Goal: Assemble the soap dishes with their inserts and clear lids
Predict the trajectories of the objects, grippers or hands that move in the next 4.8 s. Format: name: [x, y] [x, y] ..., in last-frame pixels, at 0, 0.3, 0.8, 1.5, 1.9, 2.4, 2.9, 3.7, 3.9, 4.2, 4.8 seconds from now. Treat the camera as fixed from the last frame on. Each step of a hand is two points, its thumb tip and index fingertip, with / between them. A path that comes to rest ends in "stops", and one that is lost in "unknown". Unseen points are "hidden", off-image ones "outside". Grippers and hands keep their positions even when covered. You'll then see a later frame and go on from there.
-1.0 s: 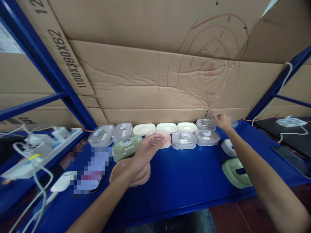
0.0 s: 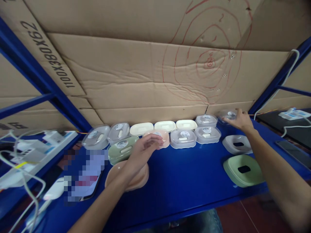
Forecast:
pink soap dish: [127, 176] [127, 176] [127, 176] [127, 176] [127, 176] [127, 176] [127, 176] [185, 164] stops
cream oval insert: [186, 124] [186, 124] [186, 124] [182, 124] [180, 119] [187, 161] [189, 164] [189, 164] hidden hidden hidden
clear lid with sticker: [229, 116] [205, 112] [149, 144] [144, 148] [147, 155] [142, 148] [136, 140] [144, 138] [147, 139] [147, 141] [145, 141]
left hand: [164, 139]/[163, 139] [164, 139]/[165, 139] [158, 137]/[158, 135] [160, 141]/[158, 136] [166, 146]/[166, 140] [157, 138]/[155, 133] [147, 133]/[146, 128] [146, 133]/[146, 128] [149, 134]/[148, 129] stops
right hand: [223, 118]/[237, 109] [205, 117]/[214, 101] [176, 133]/[174, 122] [181, 130]/[179, 121] [178, 120]/[180, 121] [191, 166]/[179, 158] [156, 195]/[155, 166] [194, 178]/[181, 159] [192, 178]/[179, 161] [192, 176]/[179, 161] [191, 175]/[179, 160]

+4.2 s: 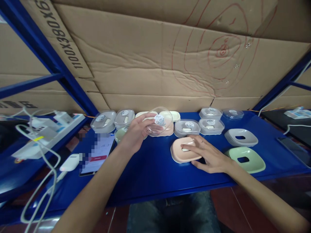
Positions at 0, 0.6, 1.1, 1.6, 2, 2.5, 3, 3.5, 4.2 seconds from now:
pink soap dish: [187, 149] [187, 150] [187, 151] [187, 151] [187, 152] [187, 155] [186, 155] [186, 154] [176, 137]
clear lid with sticker: [159, 120] [159, 120] [159, 120] [159, 120] [159, 120] [159, 120] [159, 121] [161, 121] [167, 129]
left hand: [158, 121]/[156, 116] [157, 120]/[156, 116] [157, 120]/[156, 116] [157, 120]/[156, 116] [157, 120]/[156, 116] [157, 120]/[157, 116] [158, 120]/[156, 116] [159, 122]/[158, 116] [159, 119]/[164, 120]
right hand: [193, 161]/[182, 148] [192, 161]/[182, 146] [192, 165]/[182, 150] [192, 162]/[182, 147] [193, 164]/[183, 149] [194, 166]/[183, 151] [190, 168]/[181, 153] [188, 168]/[180, 153] [176, 151]/[185, 121]

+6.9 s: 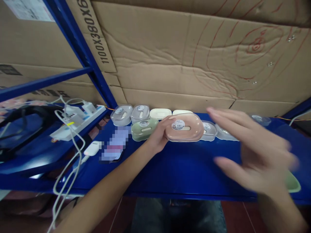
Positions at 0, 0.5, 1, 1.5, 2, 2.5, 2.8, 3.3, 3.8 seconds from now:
pink soap dish: [184, 128] [187, 133] [183, 131] [181, 132] [186, 128] [188, 125] [192, 142] [192, 146] [194, 144]
clear lid with sticker: [182, 126] [186, 127] [183, 128] [181, 130] [186, 128] [187, 126] [192, 141] [191, 143] [194, 141]
left hand: [178, 119]/[181, 117] [175, 114]/[185, 119] [171, 113]/[179, 118] [171, 112]/[179, 118] [182, 123]/[181, 114] [183, 124]/[178, 114] [186, 135]/[185, 132] [187, 141]/[181, 136] [194, 155]/[199, 142]

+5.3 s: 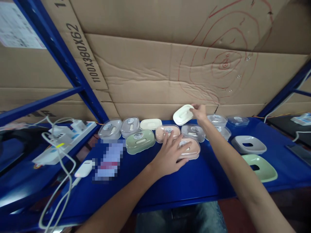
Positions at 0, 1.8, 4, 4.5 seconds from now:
green soap dish: [260, 168] [201, 144] [174, 132] [178, 131]
cream oval insert: hidden [181, 140] [174, 132] [178, 131]
clear lid with sticker: [238, 120] [238, 120] hidden [228, 110]
left hand: [187, 160]/[192, 144] [173, 129]/[182, 130] [169, 130]/[167, 128] [168, 125]/[170, 126]

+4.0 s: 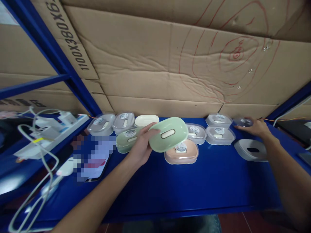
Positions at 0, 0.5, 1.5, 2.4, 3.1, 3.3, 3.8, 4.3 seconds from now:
green soap dish: [168, 134] [172, 133] [180, 135] [177, 136] [187, 145] [178, 122] [196, 115] [202, 120]
clear lid with sticker: hidden [236, 111] [185, 137] [181, 141] [192, 154] [183, 123] [200, 115] [204, 118]
clear lid with sticker: hidden [235, 112] [187, 135] [221, 127] [221, 120] [251, 116] [252, 117] [248, 114]
left hand: [162, 130]/[161, 127] [161, 125]/[165, 126] [171, 133]/[176, 125] [176, 144]/[173, 129] [188, 161]/[183, 138] [180, 125]/[172, 110] [196, 109]/[192, 106] [202, 107]/[196, 111]

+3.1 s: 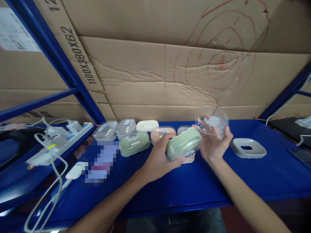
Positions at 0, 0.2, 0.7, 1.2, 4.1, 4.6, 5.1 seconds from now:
green soap dish: [184, 144] [175, 124] [192, 118] [198, 123] stops
gray soap dish: [248, 148] [248, 148] [248, 148] [248, 148] [248, 148] [258, 152] [239, 162]
cream oval insert: [147, 126] [147, 126] [147, 126] [147, 126] [230, 164] [216, 159] hidden
clear lid with sticker: [186, 150] [178, 125] [195, 118] [198, 121] stops
clear lid with sticker: [212, 121] [237, 117] [239, 117] [236, 115] [243, 133] [254, 132] [256, 133]
left hand: [184, 159]/[179, 138] [176, 127]/[169, 115] [192, 113]/[188, 111] [196, 111]/[191, 115] [240, 179]/[227, 156] [257, 162]/[244, 143] [236, 173]/[224, 153]
right hand: [229, 126]/[207, 117] [253, 122]/[230, 113] [254, 121]/[234, 111] [243, 118]/[232, 108] [237, 131]/[249, 130] [253, 129]/[259, 132] unknown

